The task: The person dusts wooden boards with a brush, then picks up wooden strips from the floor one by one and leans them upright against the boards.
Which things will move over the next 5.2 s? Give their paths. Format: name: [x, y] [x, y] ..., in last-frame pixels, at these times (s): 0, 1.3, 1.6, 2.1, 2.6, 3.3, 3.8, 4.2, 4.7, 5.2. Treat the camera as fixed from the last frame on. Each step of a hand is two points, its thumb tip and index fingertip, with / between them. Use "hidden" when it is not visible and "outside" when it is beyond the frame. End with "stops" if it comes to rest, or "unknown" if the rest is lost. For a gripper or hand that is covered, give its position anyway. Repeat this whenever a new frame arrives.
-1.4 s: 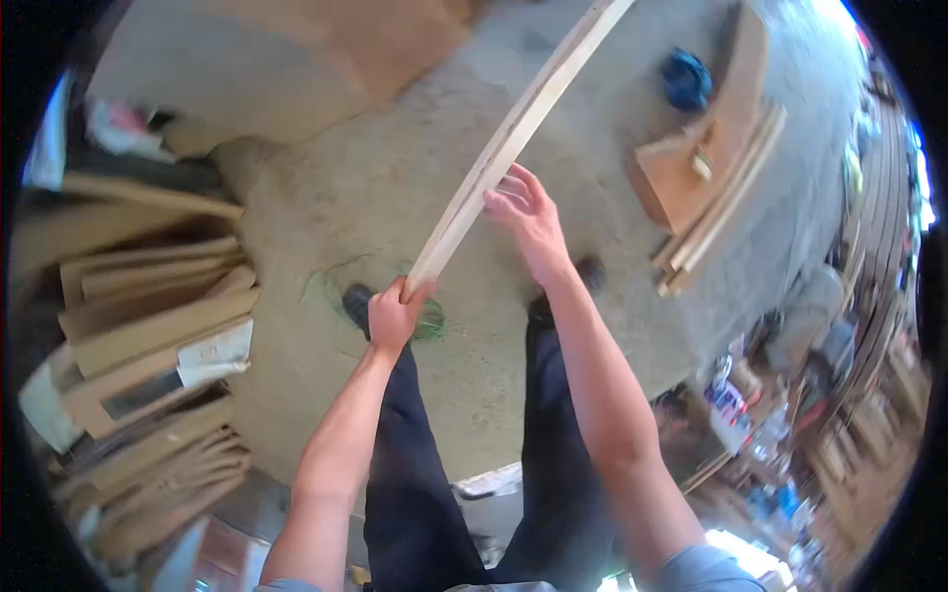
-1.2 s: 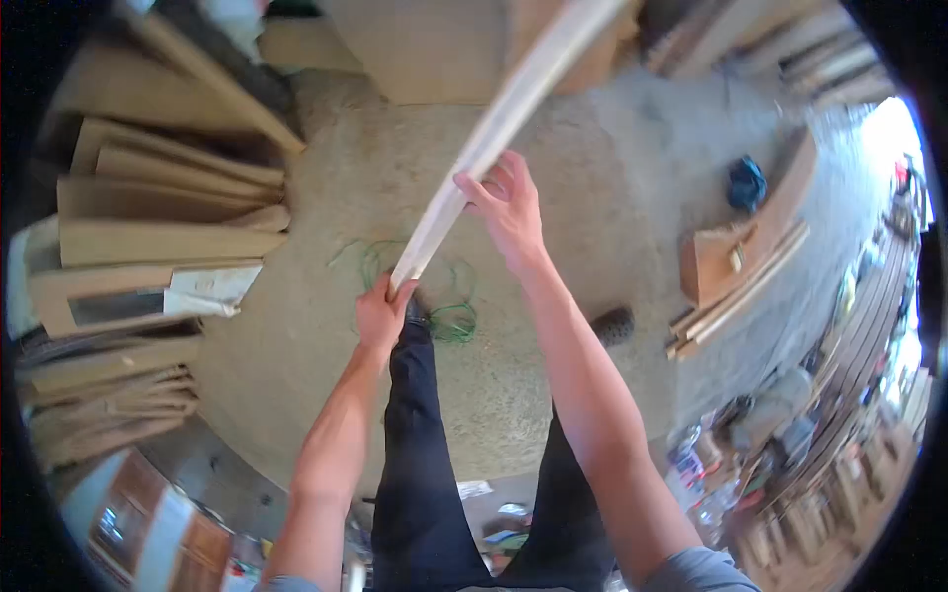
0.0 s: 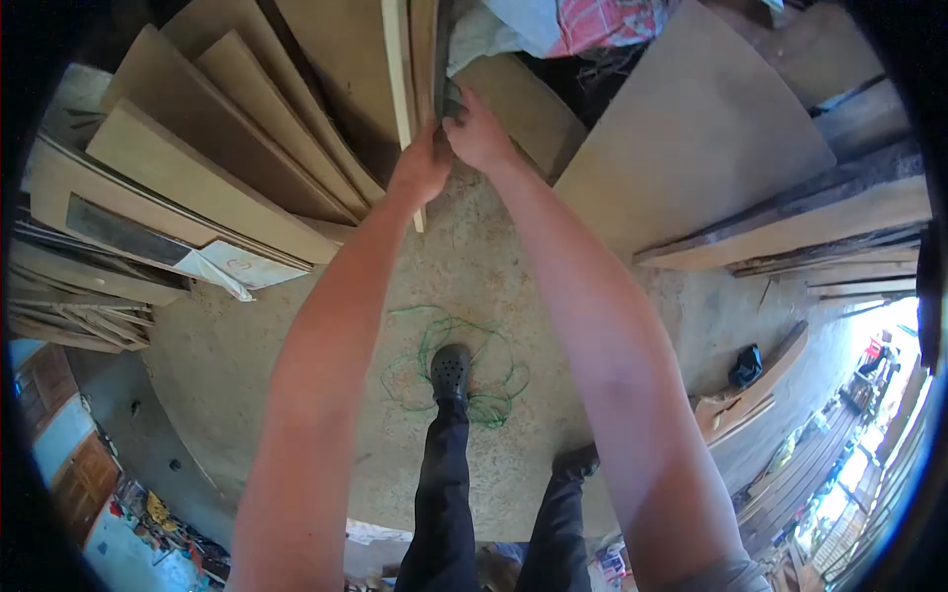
pale wooden strip with dark streak: [425, 74] hidden hidden hidden [431, 113] [431, 113] [431, 113] hidden hidden hidden
light wooden strip: [725, 441] [725, 441] [698, 464] [699, 476] [721, 458] [504, 175] [453, 92] [404, 94] stops
left hand: [447, 148]/[432, 111] [675, 476]/[675, 469] [673, 478]/[673, 468] [659, 495]/[661, 486] [627, 464]/[630, 452] [465, 329]/[449, 315] [441, 138]/[435, 128] [464, 222]/[458, 210] [578, 434]/[572, 430] [668, 478]/[667, 470]
right hand: [445, 118]/[465, 86] [689, 471]/[688, 473] [692, 459]/[692, 464] [684, 472]/[679, 473] [697, 455]/[697, 451] [480, 286]/[496, 273] [446, 143]/[452, 127] [506, 269]/[498, 255] [628, 448]/[625, 444] [680, 479]/[677, 478]

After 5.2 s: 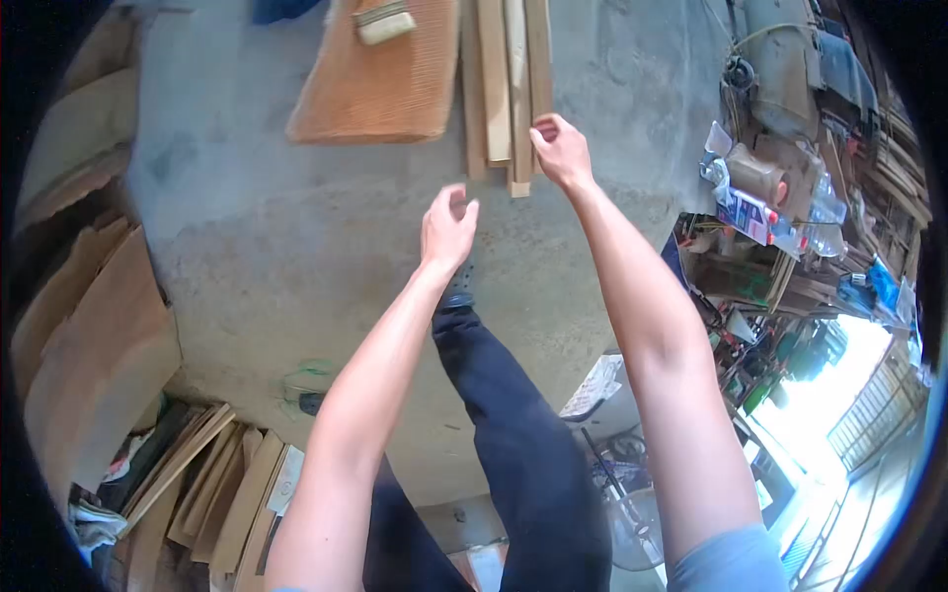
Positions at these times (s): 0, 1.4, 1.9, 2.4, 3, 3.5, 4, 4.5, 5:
brown wooden strip: [495, 67] [378, 255] [156, 487] [165, 518] [191, 485] [161, 488] hidden hidden hidden
pale-edged wooden strip: [517, 67] [517, 67] [517, 67] [517, 67] [517, 67] [517, 67] [513, 75] [508, 84] [503, 94]
long tan wooden strip: [539, 59] [539, 59] hidden hidden hidden hidden hidden hidden [524, 95]
left hand: [476, 200]/[461, 190] [380, 411]/[363, 400] [241, 489]/[241, 475] [183, 514]/[183, 508] [154, 484]/[159, 486] [230, 439]/[230, 437] [444, 301]/[433, 297] [536, 107]/[505, 94] [513, 153]/[499, 172]
right hand: [532, 127]/[536, 124] [365, 300]/[373, 291] [226, 504]/[219, 489] [194, 492]/[187, 484] [206, 481]/[189, 466] [282, 410]/[285, 393] [486, 203]/[506, 186] [533, 111]/[566, 109] [517, 164]/[533, 183]

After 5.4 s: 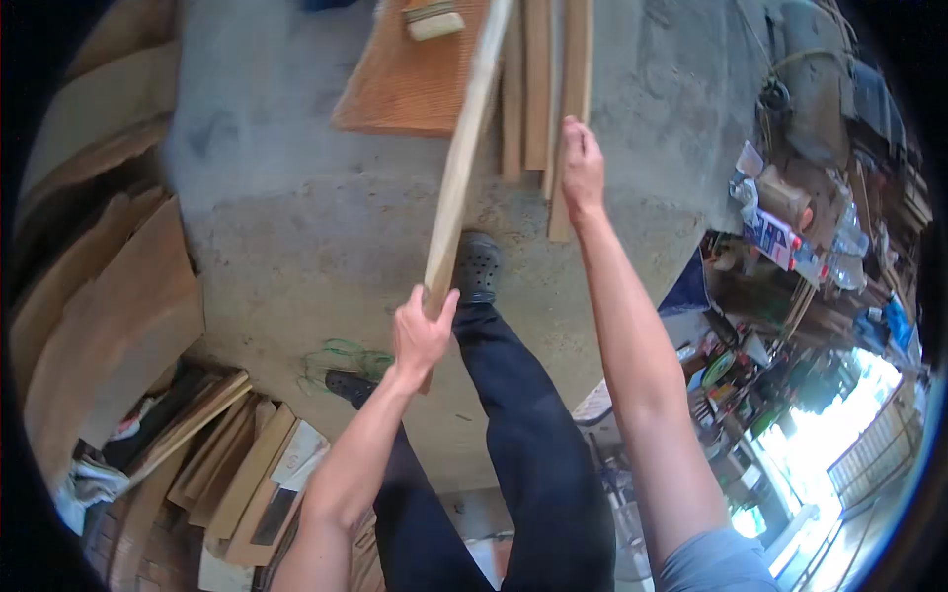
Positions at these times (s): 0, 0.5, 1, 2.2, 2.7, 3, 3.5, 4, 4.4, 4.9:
pale-edged wooden strip: [464, 148] [235, 335] [159, 437] [188, 408] [188, 408] [188, 408] [188, 408] [188, 408] [188, 408] hidden
long tan wooden strip: [575, 81] hidden hidden hidden [579, 105] [583, 93] [558, 114] [175, 443] [177, 483] [164, 460]
left hand: [455, 294]/[433, 299] [308, 423]/[295, 419] [220, 462]/[211, 456] [248, 415]/[248, 403] [528, 186]/[517, 183] [584, 195]/[561, 170] [558, 238]/[542, 207] [264, 426]/[230, 413] [195, 490]/[193, 485] [180, 455]/[182, 454]
right hand: [564, 124]/[567, 122] [140, 426]/[128, 386] [177, 483]/[168, 472] [316, 377]/[325, 365] [565, 156]/[576, 151] [566, 106]/[593, 92] [559, 157]/[561, 145] [215, 460]/[201, 438] [215, 474]/[206, 464] [214, 448]/[201, 432]

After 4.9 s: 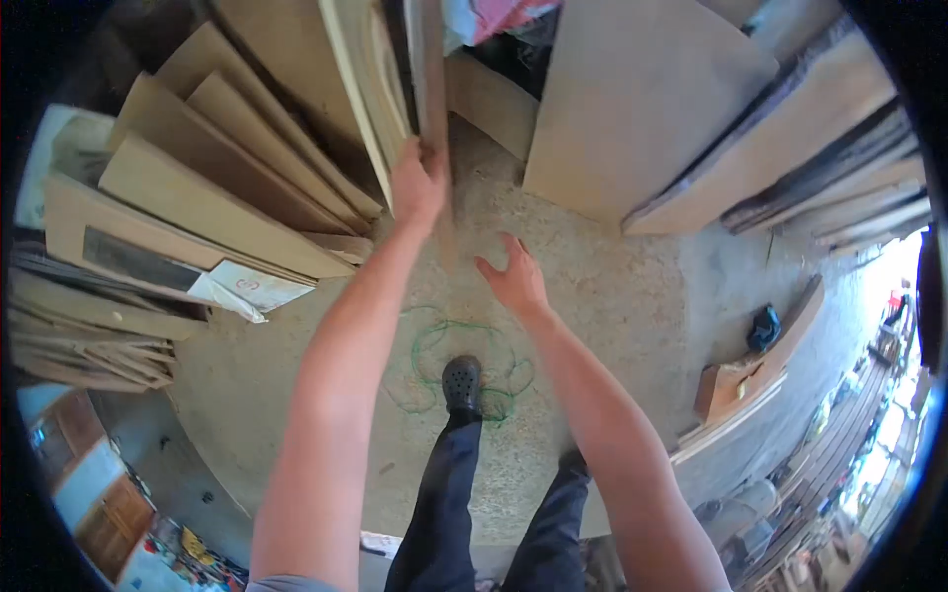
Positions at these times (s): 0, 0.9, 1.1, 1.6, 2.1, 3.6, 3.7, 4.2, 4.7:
narrow tan wooden strip: [709, 421] [709, 421] [709, 421] [709, 421] [715, 416] [502, 174] [421, 166] [385, 149] [387, 151]
left hand: [443, 149]/[426, 146] [568, 310]/[544, 299] [621, 384]/[606, 375] [693, 446]/[692, 433] [696, 444]/[698, 429] [577, 294]/[555, 272] [482, 228]/[455, 213] [387, 121]/[357, 120] [376, 99]/[349, 97]
right hand: [483, 261]/[505, 234] [645, 483]/[643, 484] [664, 481]/[661, 483] [697, 451]/[693, 451] [692, 460]/[688, 458] [525, 326]/[533, 294] [485, 321]/[501, 284] outside outside

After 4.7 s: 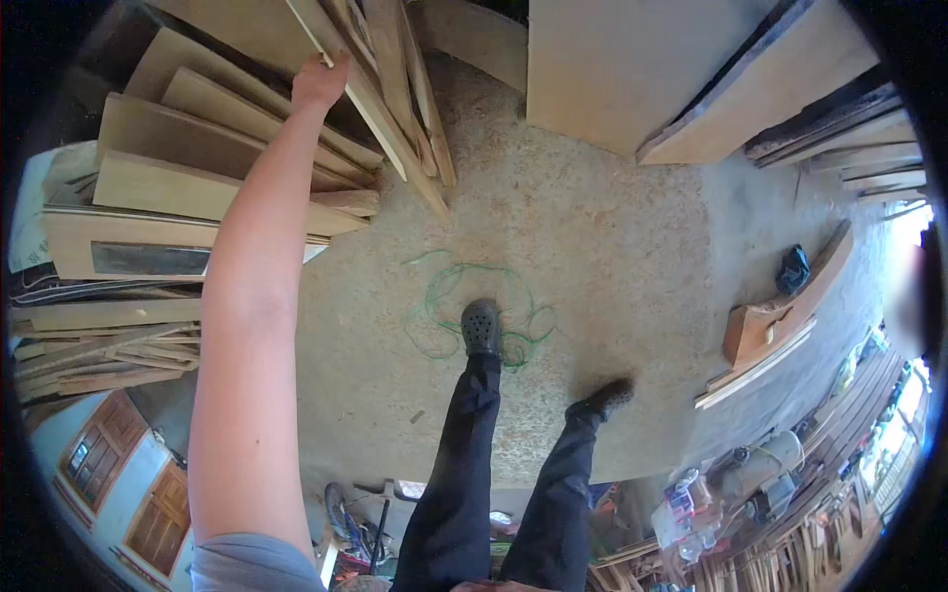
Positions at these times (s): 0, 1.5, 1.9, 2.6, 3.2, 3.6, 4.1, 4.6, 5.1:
reddish-brown wooden strip: [746, 373] [746, 373] [746, 373] [739, 380] [759, 387] [779, 339] [442, 58] [415, 101] [415, 101]
left hand: [348, 52]/[322, 56] [675, 274]/[677, 261] [704, 391]/[704, 382] [737, 386]/[736, 379] [741, 409]/[744, 398] [689, 376]/[699, 353] [441, 223]/[429, 209] [410, 230]/[403, 220] [609, 314]/[604, 300]
right hand: [533, 573]/[509, 565] [622, 583]/[616, 581] [722, 416]/[721, 413] [744, 383]/[739, 386] [703, 421]/[702, 405] [771, 384]/[760, 342] [437, 140]/[465, 120] [447, 178]/[467, 147] [614, 380]/[619, 379]

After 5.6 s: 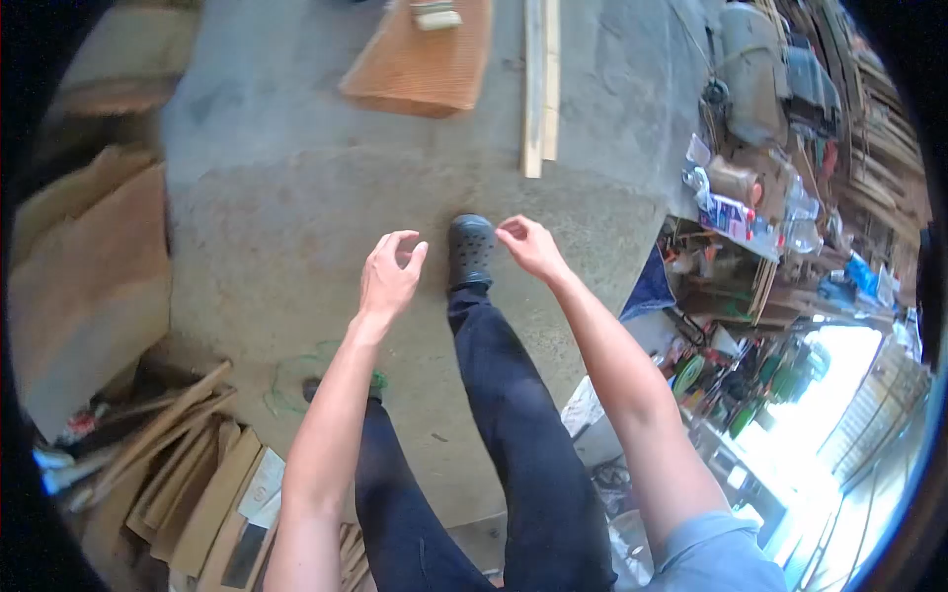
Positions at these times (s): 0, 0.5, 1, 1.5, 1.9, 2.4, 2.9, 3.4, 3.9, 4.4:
gray-faced wooden strip: [533, 74] [558, 76] [564, 59] [331, 139] [132, 490] [151, 513] [162, 497] [151, 451] [157, 459] [157, 459]
pale yellow wooden strip: [551, 71] [578, 76] [595, 71] [498, 70] [90, 450] [117, 478] [133, 443] [132, 414] [140, 410] [140, 410]
left hand: [423, 246]/[414, 235] [550, 111]/[521, 95] [564, 88]/[531, 101] [413, 291]/[393, 282] [218, 485]/[212, 485] [239, 523]/[229, 520] [199, 479]/[202, 480] [186, 435]/[194, 441] [198, 451]/[195, 449] [279, 477]/[279, 474]
right hand: [497, 231]/[503, 229] [556, 81]/[573, 86] [567, 79]/[557, 96] [486, 126]/[495, 118] [112, 401]/[127, 398] [168, 467]/[168, 462] [159, 439]/[154, 422] [157, 412]/[148, 391] [162, 426]/[153, 414] unknown

